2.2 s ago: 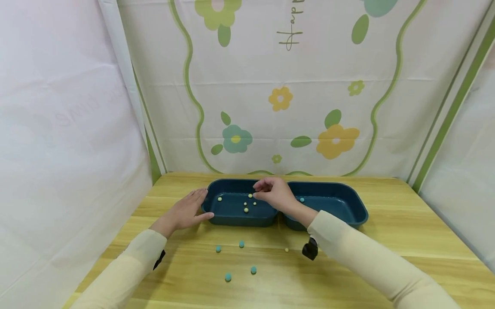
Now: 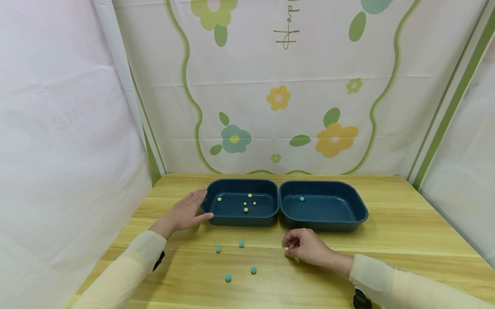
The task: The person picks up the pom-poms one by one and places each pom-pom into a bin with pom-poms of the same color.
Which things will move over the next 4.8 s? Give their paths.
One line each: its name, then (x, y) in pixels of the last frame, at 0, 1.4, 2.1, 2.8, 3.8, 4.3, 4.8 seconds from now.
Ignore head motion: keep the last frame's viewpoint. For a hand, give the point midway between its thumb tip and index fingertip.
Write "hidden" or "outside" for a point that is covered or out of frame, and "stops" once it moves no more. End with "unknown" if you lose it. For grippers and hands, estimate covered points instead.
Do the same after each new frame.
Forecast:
small yellow pom-pom: (286, 249) (284, 243) (272, 214) (249, 196) (236, 188) (238, 196) (225, 205)
right hand: (284, 252) (284, 247) (269, 217) (249, 196) (236, 187) (235, 189) (238, 186)

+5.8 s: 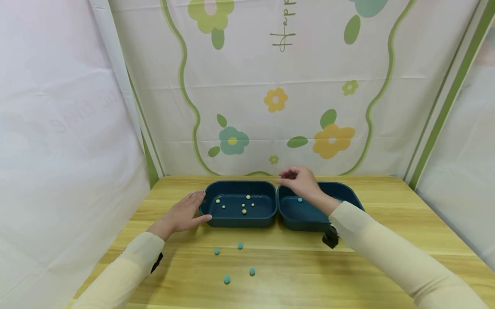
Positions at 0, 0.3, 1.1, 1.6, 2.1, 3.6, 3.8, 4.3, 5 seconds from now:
right hand: (278, 180) (297, 185) (346, 204) (354, 210) stops

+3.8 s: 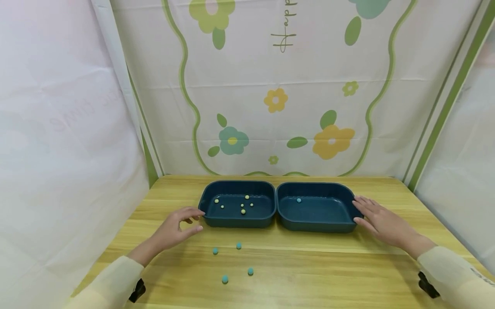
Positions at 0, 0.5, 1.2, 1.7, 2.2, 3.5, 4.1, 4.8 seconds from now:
blue pom-pom: (215, 251) (215, 251) (215, 251) (215, 251) (215, 251) (233, 235) (268, 214) (301, 201)
left hand: (202, 223) (210, 237) (218, 254) (217, 256) (216, 256) (234, 239) (268, 217) (303, 202)

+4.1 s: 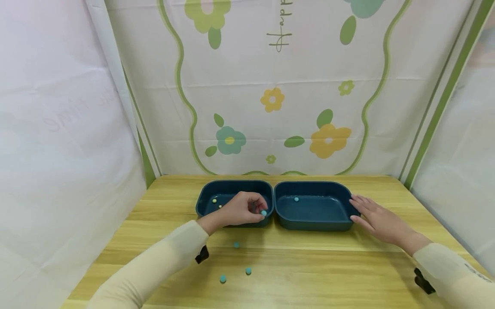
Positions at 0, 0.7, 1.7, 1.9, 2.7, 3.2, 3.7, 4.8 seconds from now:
blue pom-pom: (264, 213) (297, 199) (298, 211) (280, 201) stops
left hand: (266, 217) (300, 201) (304, 201) (303, 201) (290, 198) (272, 203) (251, 213) (227, 268)

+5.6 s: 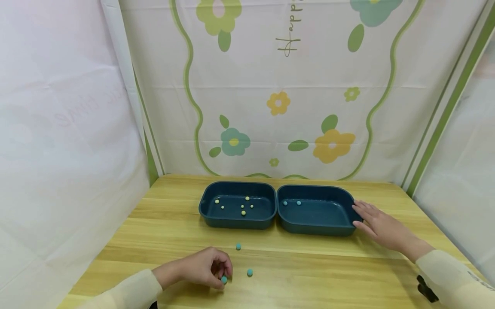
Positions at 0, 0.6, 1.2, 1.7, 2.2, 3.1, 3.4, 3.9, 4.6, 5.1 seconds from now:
blue pom-pom: (224, 280) (225, 280) (228, 273) (246, 252) (268, 225) (305, 205) (309, 204) (308, 202) (308, 200) (305, 217)
left hand: (226, 286) (226, 286) (230, 279) (249, 256) (270, 229) (309, 208) (312, 207) (312, 205) (311, 203) (312, 201)

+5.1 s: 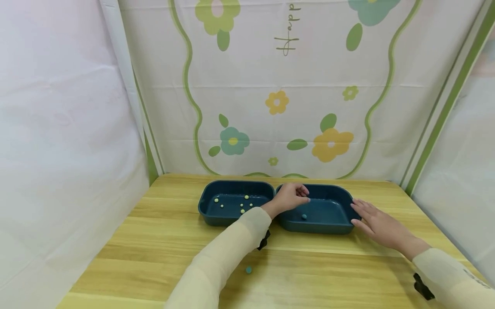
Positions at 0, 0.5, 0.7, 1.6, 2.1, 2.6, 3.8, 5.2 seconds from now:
blue pom-pom: (249, 270) (249, 270) (249, 270) (249, 270) (249, 270) (249, 270) (249, 269) (267, 240)
left hand: (311, 200) (305, 201) (299, 204) (269, 238) (256, 257) (251, 270) (250, 275) (268, 243)

